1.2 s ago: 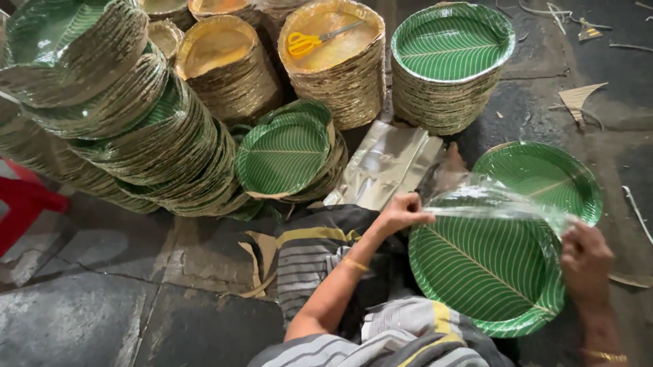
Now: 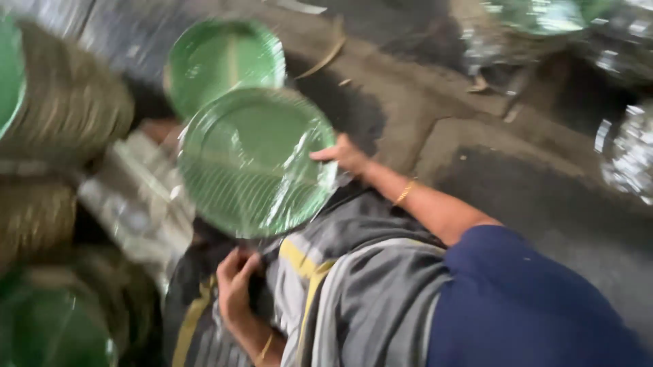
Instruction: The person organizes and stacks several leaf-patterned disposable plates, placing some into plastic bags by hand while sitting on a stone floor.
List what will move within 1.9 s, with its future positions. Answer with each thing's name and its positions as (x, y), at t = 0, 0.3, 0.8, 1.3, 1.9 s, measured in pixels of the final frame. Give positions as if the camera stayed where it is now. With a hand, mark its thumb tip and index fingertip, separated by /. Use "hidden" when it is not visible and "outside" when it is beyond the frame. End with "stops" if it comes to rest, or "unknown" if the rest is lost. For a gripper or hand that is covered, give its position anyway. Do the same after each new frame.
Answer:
green leaf-patterned plates in a clear plastic bag: (257, 163) (293, 89) (572, 22) hidden hidden
left hand: (255, 260)/(255, 263) (238, 274)/(249, 275) (264, 260)/(268, 262) (167, 224)/(162, 229) (70, 156)/(60, 151)
right hand: (317, 158)/(307, 146) (390, 110)/(381, 94) (515, 53)/(513, 53) (267, 243)/(258, 234) (268, 243)/(261, 237)

